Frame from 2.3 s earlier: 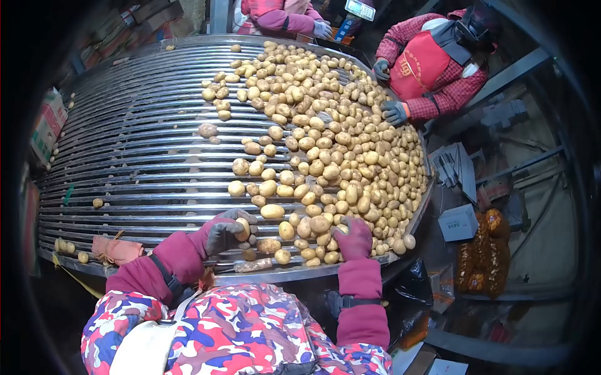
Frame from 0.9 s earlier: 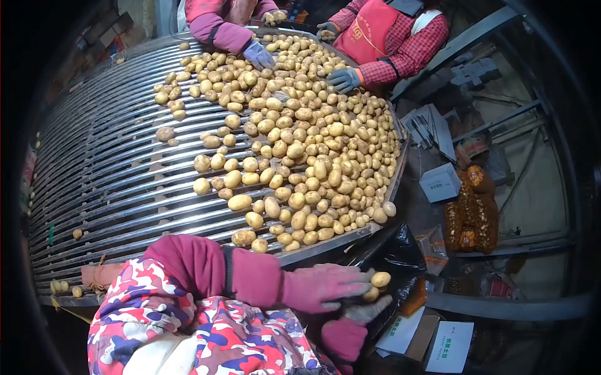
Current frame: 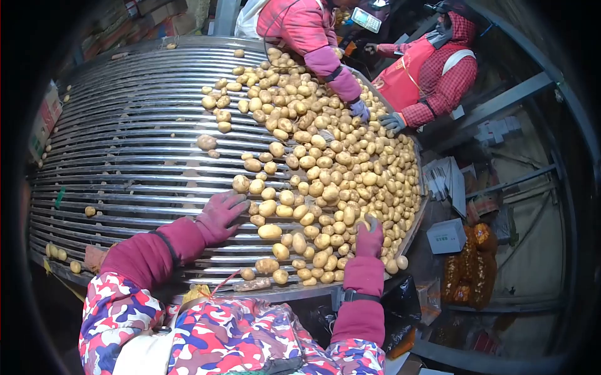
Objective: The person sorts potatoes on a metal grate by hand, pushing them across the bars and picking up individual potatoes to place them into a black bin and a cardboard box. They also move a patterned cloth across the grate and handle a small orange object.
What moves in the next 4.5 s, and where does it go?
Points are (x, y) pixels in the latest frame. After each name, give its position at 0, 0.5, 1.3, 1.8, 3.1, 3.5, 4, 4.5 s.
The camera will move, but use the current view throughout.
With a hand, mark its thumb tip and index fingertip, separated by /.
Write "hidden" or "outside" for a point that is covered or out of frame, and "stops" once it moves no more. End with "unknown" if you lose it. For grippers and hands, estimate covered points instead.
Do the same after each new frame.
small knife: (254, 284) (254, 284) (254, 284) (254, 284) (309, 271) (313, 273) (306, 279) hidden
yellow potato: hidden (337, 217) (317, 194) (390, 314) hidden hidden hidden hidden
yellow potato: hidden hidden hidden hidden (298, 256) (298, 264) (291, 266) (283, 268)
left hand: (235, 226)/(248, 202) (237, 225)/(248, 201) (236, 224)/(247, 201) (236, 223)/(249, 200) (293, 273)/(303, 240) (288, 281)/(301, 248) (286, 282)/(306, 259) (265, 288)/(283, 273)
right hand: (356, 225)/(367, 213) (332, 223)/(344, 212) (315, 199)/(323, 186) (388, 319)/(395, 306) (295, 259)/(304, 243) (315, 255)/(307, 249) (310, 258)/(293, 254) (286, 250)/(282, 241)

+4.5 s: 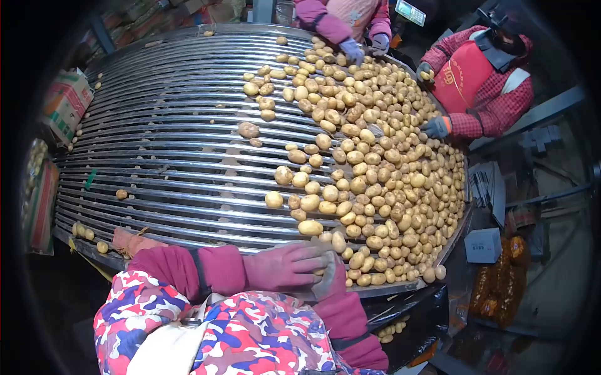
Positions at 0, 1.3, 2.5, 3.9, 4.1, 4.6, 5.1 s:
left hand: (299, 288)/(319, 274) (329, 188)/(335, 161) (308, 186)/(317, 160) stops
right hand: (326, 250)/(322, 239) (374, 271)/(391, 254) (414, 174)/(418, 162) (422, 271)/(424, 260) (425, 310)/(433, 304) (335, 157)/(337, 151) (417, 207)/(419, 191)

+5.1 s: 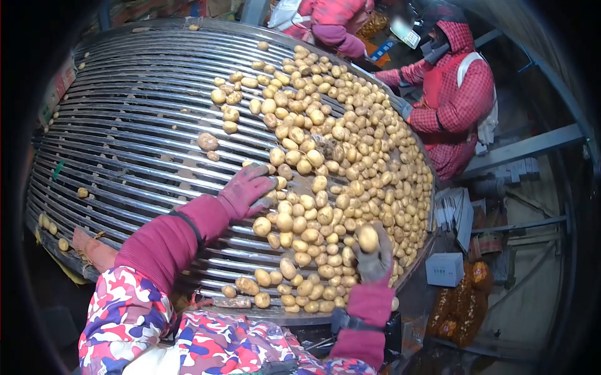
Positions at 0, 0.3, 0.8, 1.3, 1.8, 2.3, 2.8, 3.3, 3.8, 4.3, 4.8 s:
yellow potato: (368, 238) (373, 345) hidden hidden hidden hidden hidden hidden hidden hidden hidden
yellow potato: hidden hidden (312, 212) (347, 260) hidden hidden hidden hidden hidden hidden hidden
pile of potatoes: (338, 183) (338, 183) (338, 183) (338, 183) (338, 183) (338, 183) (345, 177) (351, 184) (349, 191) (356, 194) (354, 191)
left hand: (263, 207)/(273, 181) (262, 208)/(277, 182) (260, 205)/(276, 180) (263, 202)/(278, 180) (263, 203)/(279, 179) (263, 205)/(279, 179) (264, 207)/(277, 179) (263, 206)/(278, 181) (264, 204)/(278, 180) (326, 229)/(332, 205) (203, 127)/(195, 107)
right hand: (372, 243)/(377, 225) (372, 335)/(375, 331) (304, 216)/(327, 202) (381, 257)/(354, 232) (364, 339)/(370, 332) (373, 204)/(390, 208) (318, 211)/(339, 184) (320, 153)/(329, 145) (357, 251)/(378, 237) (344, 268)/(363, 254) (346, 268)/(365, 253)

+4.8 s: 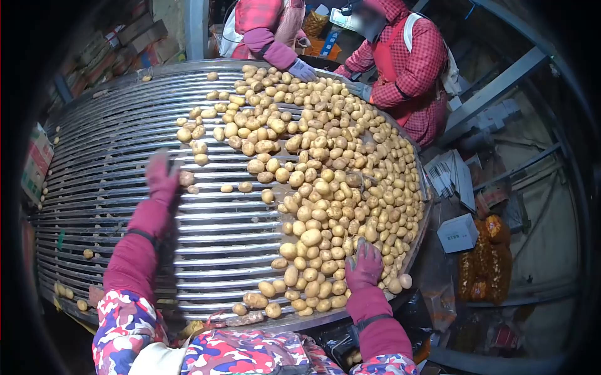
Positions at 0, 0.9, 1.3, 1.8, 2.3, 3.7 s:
pile of potatoes: (333, 183) (346, 196) (338, 192) stops
left hand: (177, 166)/(166, 151) (318, 249)/(322, 223) (249, 300)/(249, 258) (293, 316)/(295, 283) (228, 311)/(220, 290) (232, 313)/(226, 296)
right hand: (348, 260)/(362, 239) (344, 260)/(363, 240) (344, 259)/(365, 238) (345, 258)/(356, 239) (322, 237)/(319, 215) (275, 304)/(268, 289)

